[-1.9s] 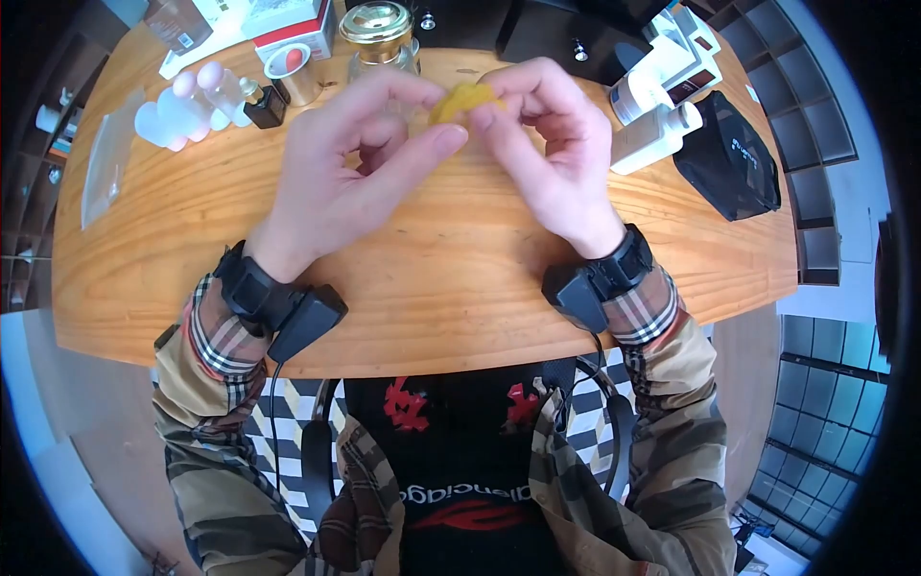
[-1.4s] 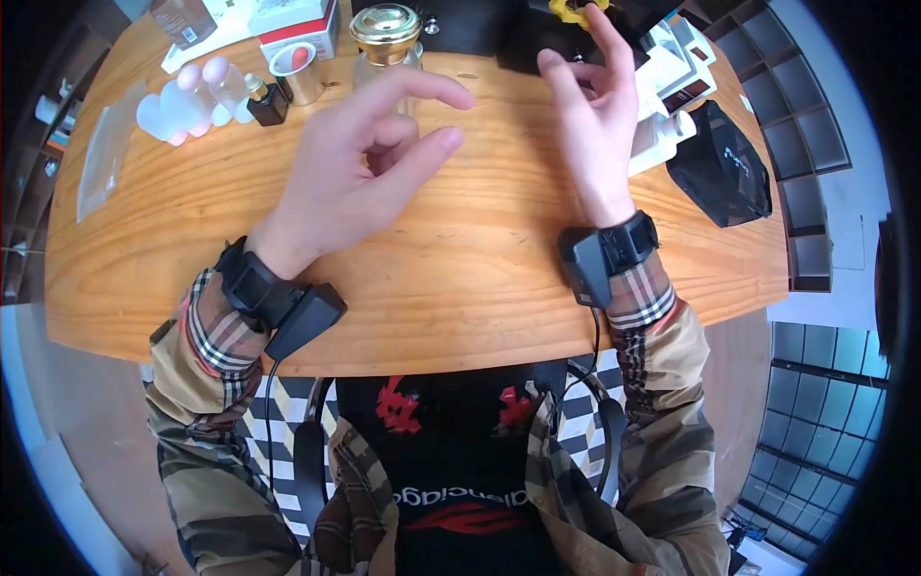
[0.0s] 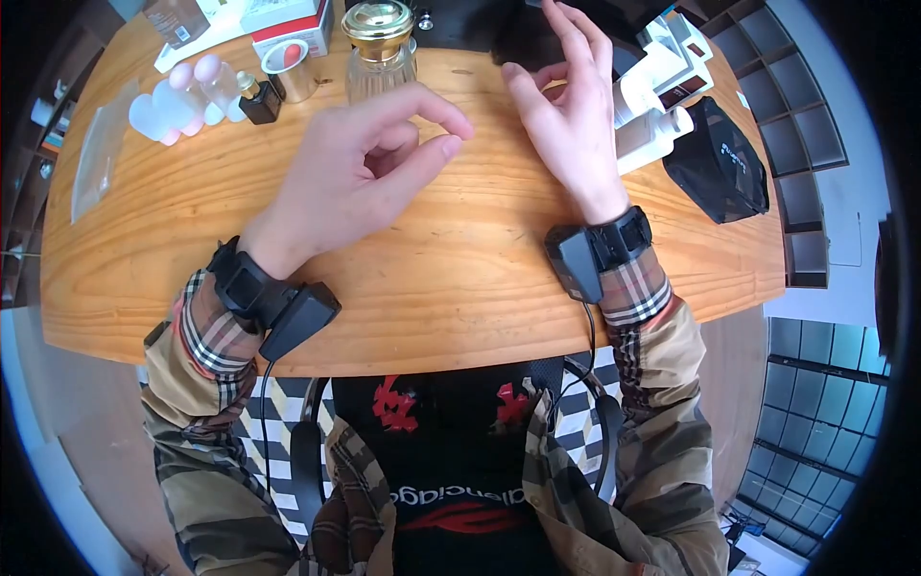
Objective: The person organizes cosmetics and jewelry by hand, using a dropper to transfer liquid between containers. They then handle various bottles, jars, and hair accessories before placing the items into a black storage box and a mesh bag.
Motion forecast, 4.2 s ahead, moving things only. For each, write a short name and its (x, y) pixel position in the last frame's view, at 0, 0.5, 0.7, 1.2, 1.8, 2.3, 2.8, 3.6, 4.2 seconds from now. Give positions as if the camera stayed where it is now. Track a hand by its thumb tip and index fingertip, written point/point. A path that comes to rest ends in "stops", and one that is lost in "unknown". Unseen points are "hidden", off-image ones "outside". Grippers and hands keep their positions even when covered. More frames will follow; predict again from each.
white rectangular bottle: (648, 138) (648, 138) (648, 138) (648, 138) (611, 139) (613, 137) (616, 134) (711, 32) (688, 34)
left hand: (440, 146)/(455, 133) (448, 149)/(456, 135) (448, 151)/(457, 135) (438, 152)/(449, 136) (436, 160)/(448, 146) (437, 162)/(447, 150) (441, 170)/(443, 164) (443, 170)/(445, 165) (450, 175)/(449, 171)
right hand: (521, 76)/outside (521, 66)/(540, 22) (523, 78)/(547, 33) (704, 84)/(732, 76) (626, 66)/(633, 52) (645, 101)/(642, 65) (650, 105)/(665, 89) (758, 38)/(771, 36) (720, 46)/(727, 34)

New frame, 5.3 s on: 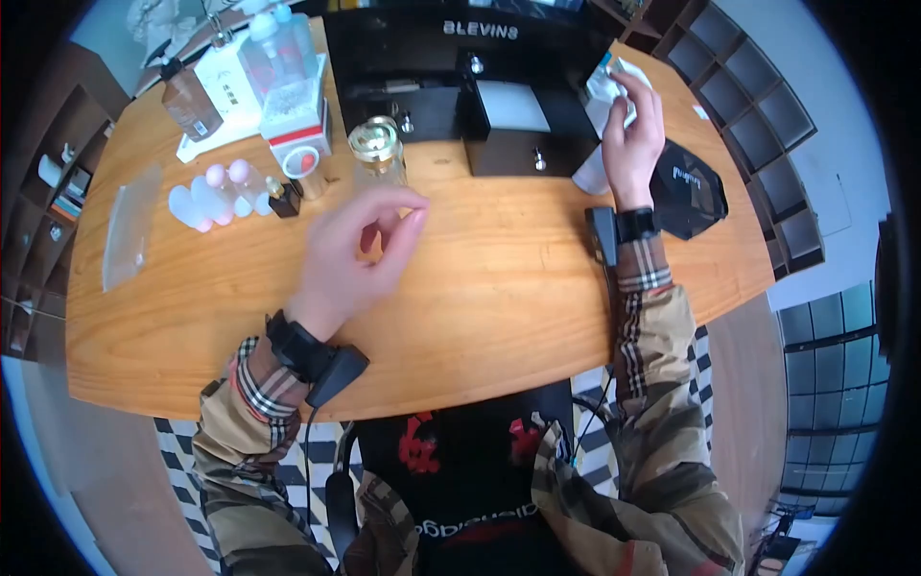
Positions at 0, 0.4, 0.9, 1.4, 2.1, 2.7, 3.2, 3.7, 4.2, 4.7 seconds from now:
ribbed clear glass perfume bottle: (380, 173) (380, 173) (393, 179) (455, 204) (469, 225) (461, 220) (483, 178) (510, 190) (502, 215) (472, 169)
round gold perfume cap: (373, 143) (373, 143) (389, 139) (464, 168) (436, 213) (390, 202) (368, 191) (367, 191) (372, 187) (375, 188)
left hand: (419, 220)/(420, 214) (370, 179)/(330, 126) (398, 188)/(358, 130) (419, 211)/(412, 183) (446, 247)/(435, 182) (389, 194)/(381, 204) (400, 198)/(364, 159) (401, 198)/(359, 150) stops
right hand: (623, 97)/(618, 74) (593, 96)/(588, 77) (458, 182)/(452, 120) (434, 239)/(423, 166) (450, 246)/(435, 209) (455, 239)/(440, 213) (455, 203)/(460, 174) (514, 137)/(469, 156) (481, 165)/(438, 197) (456, 193)/(441, 159)

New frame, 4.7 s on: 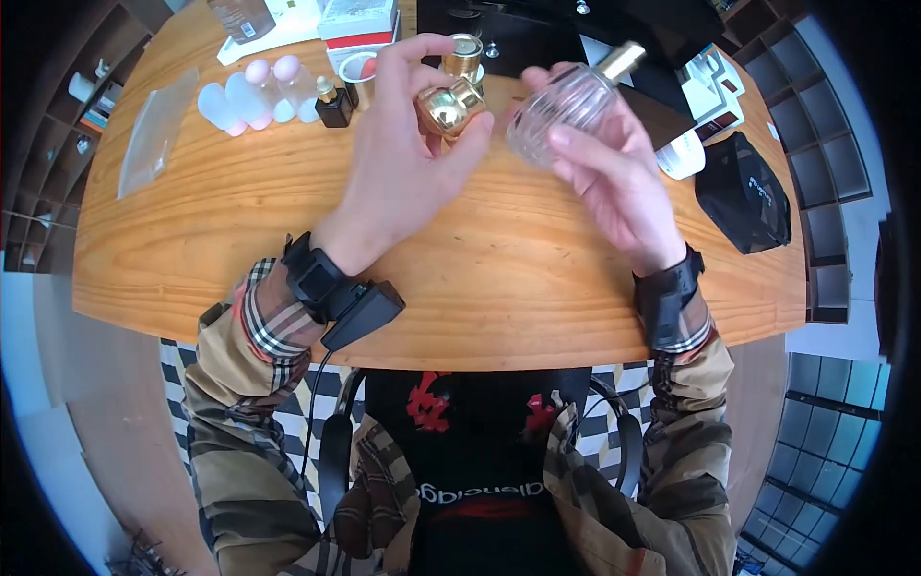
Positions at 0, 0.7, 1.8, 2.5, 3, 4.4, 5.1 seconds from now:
ribbed clear glass perfume bottle: (563, 112) (621, 150) (578, 151) (591, 185) (573, 173) (544, 176) (542, 178)
round gold perfume cap: (448, 108) (457, 116) (484, 122) (480, 122) (480, 131) (474, 100) (488, 108)
left hand: (479, 119)/(448, 51) (488, 128)/(462, 56) (502, 144)/(506, 92) (492, 142)/(494, 74) (498, 151)/(505, 110) (501, 115)/(460, 67) (488, 139)/(461, 69)
right hand: (556, 127)/(539, 88) (559, 139)/(614, 97) (526, 143)/(548, 106) (608, 169)/(573, 99) (543, 160)/(554, 65) (518, 188)/(525, 79) (512, 196)/(530, 75)

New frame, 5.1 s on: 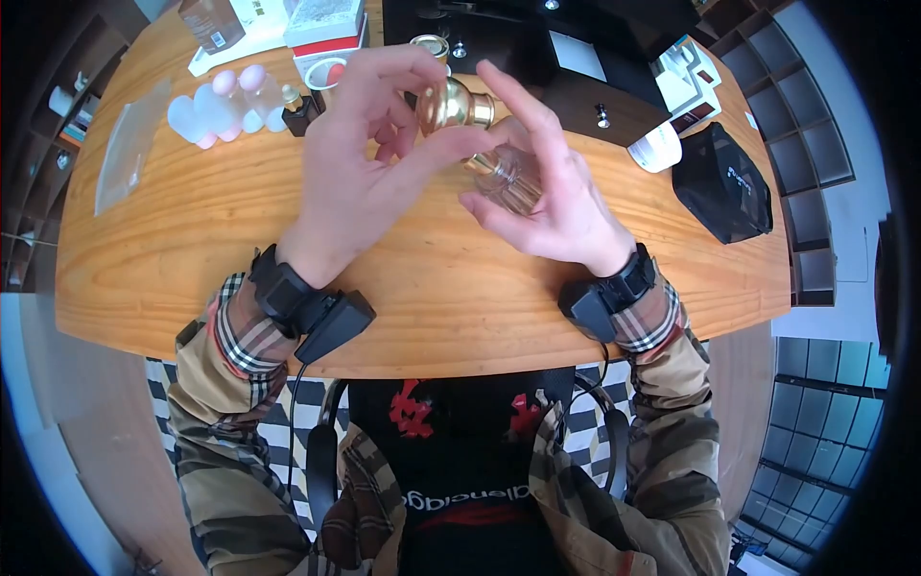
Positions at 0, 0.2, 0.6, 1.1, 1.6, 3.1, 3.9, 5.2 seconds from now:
ribbed clear glass perfume bottle: (509, 177) (507, 181) (504, 182) (506, 179) (507, 175) (500, 181) (564, 147) outside
round gold perfume cap: (452, 108) (448, 108) (448, 109) (443, 128) (438, 133) (459, 163) (553, 102) hidden
left hand: (453, 139)/(423, 70) (455, 140)/(435, 74) (471, 138)/(424, 83) (469, 129)/(453, 99) (321, 86)/(353, 70) (468, 134)/(434, 153) (463, 135)/(433, 149) (477, 173)/(463, 174)
right hand: (480, 197)/(493, 72) (475, 198)/(485, 72) (475, 203)/(477, 80) (476, 198)/(489, 71) (479, 197)/(493, 67) (475, 202)/(466, 123) (508, 151)/(525, 95) outside

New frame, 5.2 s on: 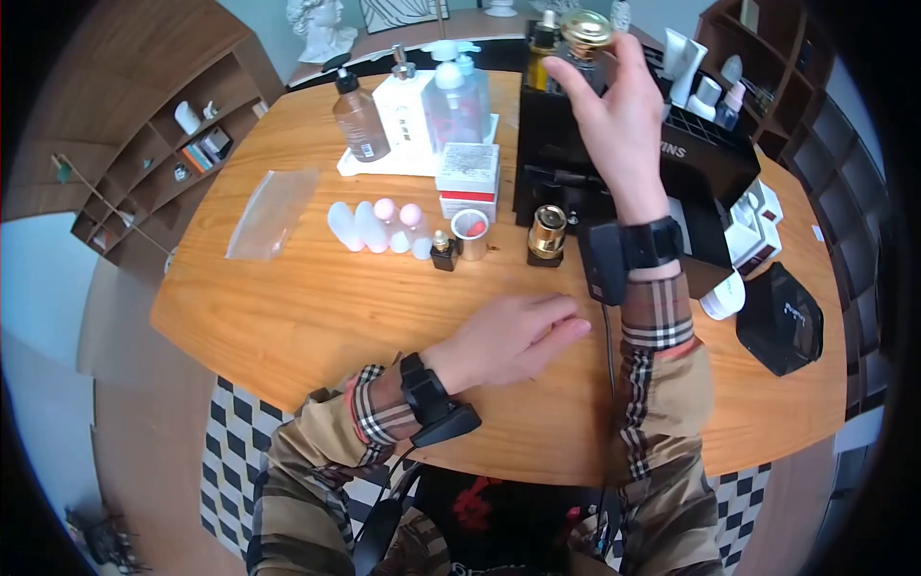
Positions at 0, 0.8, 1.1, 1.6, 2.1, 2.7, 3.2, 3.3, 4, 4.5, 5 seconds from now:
round gold perfume cap: (584, 30) (596, 40) (600, 42) hidden hidden hidden hidden hidden hidden hidden hidden
small gold jar: (548, 226) (548, 226) (548, 226) (548, 226) (548, 226) (548, 226) (548, 226) (548, 226) (546, 218) (558, 241) (594, 277)
left hand: (576, 331)/(566, 329) (574, 321)/(567, 314) (575, 318)/(566, 313) (572, 318)/(562, 312) (563, 301)/(555, 267) (553, 301)/(550, 269) (554, 292)/(560, 265) (555, 290)/(568, 255) (563, 290)/(573, 237) (562, 309)/(583, 265) (570, 333)/(590, 304)
right hand: (553, 61)/(591, 37) (588, 68)/(629, 10) (599, 76)/(635, 19) (601, 80)/(623, 22) (603, 75)/(632, 20) (559, 207)/(553, 197) (614, 297)/(610, 287) (603, 308)/(604, 297) (616, 290)/(617, 282) (604, 290)/(606, 248) (595, 293)/(605, 259)

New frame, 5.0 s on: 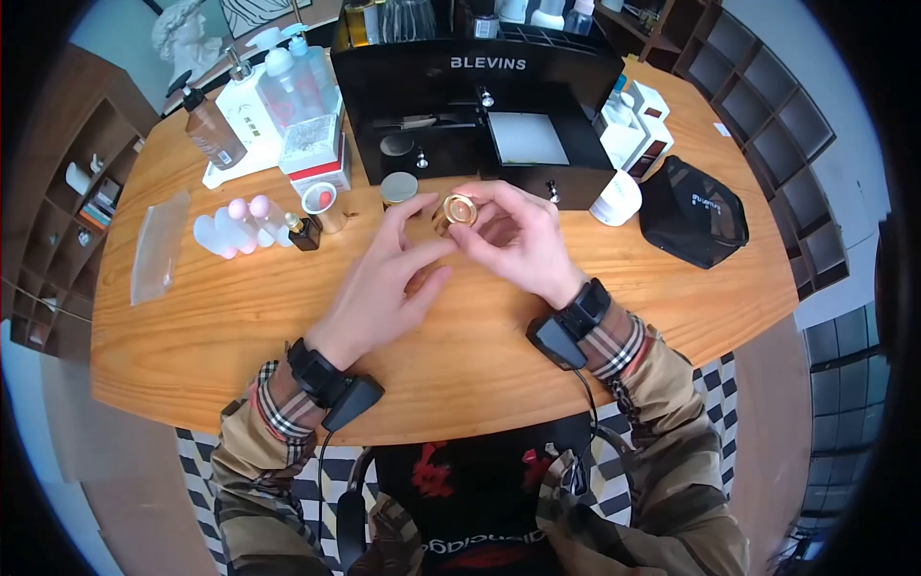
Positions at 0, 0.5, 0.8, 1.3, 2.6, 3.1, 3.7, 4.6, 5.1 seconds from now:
small gold jar: (456, 213) (503, 113) outside (355, 27) hidden hidden hidden hidden hidden
dark square jar with round metallic lid: (399, 193) (399, 193) (399, 193) (399, 193) (399, 193) (409, 202) (462, 167) (515, 162) hidden
left hand: (443, 277)/(455, 241) (426, 257)/(431, 234) (429, 258)/(428, 236) (432, 257)/(436, 214) (395, 233)/(377, 213) (403, 235)/(383, 216) (410, 240)/(391, 216) (416, 245)/(401, 216) (385, 224)/(377, 206)
right hand: (457, 228)/(459, 192) (501, 138)/(518, 90) (373, 12)/outside (357, 37)/(357, 25) (417, 209)/(396, 182) (413, 222)/(406, 175) (449, 186)/(456, 146) (521, 159)/(528, 166) (515, 160)/(526, 172)

